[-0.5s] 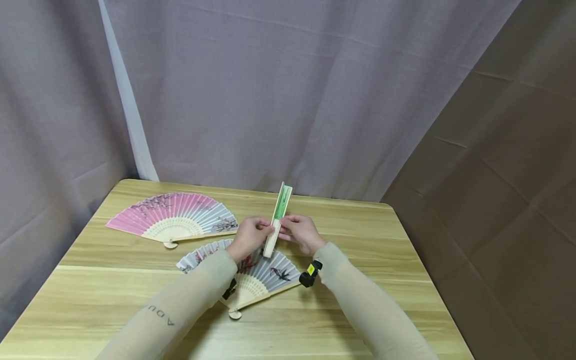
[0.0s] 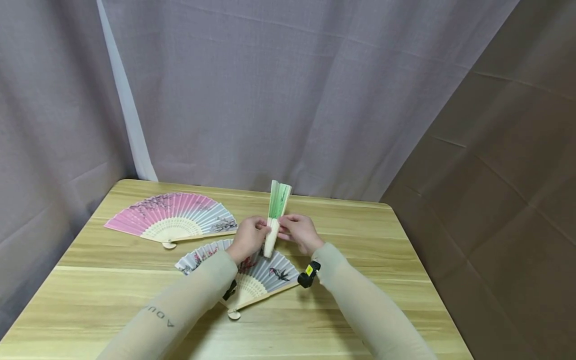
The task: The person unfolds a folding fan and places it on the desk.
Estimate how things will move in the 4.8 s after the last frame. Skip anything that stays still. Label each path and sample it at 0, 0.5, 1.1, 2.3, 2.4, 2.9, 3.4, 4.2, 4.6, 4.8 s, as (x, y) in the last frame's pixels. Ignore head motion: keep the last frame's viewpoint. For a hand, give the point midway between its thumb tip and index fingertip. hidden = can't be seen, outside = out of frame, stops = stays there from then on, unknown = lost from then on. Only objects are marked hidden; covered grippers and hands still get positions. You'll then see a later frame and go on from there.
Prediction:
green folding fan: (275, 217) (274, 216) (275, 215) (275, 211) (275, 211) (275, 210) (274, 206) (274, 203) stops
left hand: (279, 226) (277, 226) (276, 224) (270, 218) (270, 217) (267, 215) (264, 213) (260, 214) stops
right hand: (289, 219) (288, 219) (290, 219) (299, 218) (300, 217) (302, 218) (307, 219) stops

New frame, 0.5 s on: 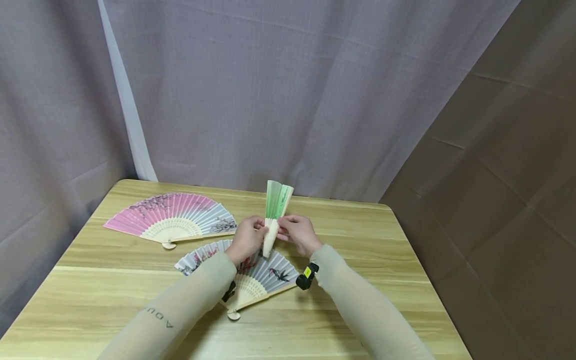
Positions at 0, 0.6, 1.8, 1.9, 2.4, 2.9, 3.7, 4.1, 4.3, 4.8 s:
green folding fan: (274, 217) (275, 215) (274, 211) (275, 212) (275, 211) (274, 207) (274, 204) (274, 203) (272, 202) (275, 198)
left hand: (277, 226) (276, 225) (270, 219) (270, 218) (267, 215) (264, 213) (260, 215) (260, 216) (257, 215) (256, 213)
right hand: (288, 220) (290, 219) (299, 218) (300, 218) (302, 219) (306, 220) (309, 221) (310, 221) (311, 221) (318, 221)

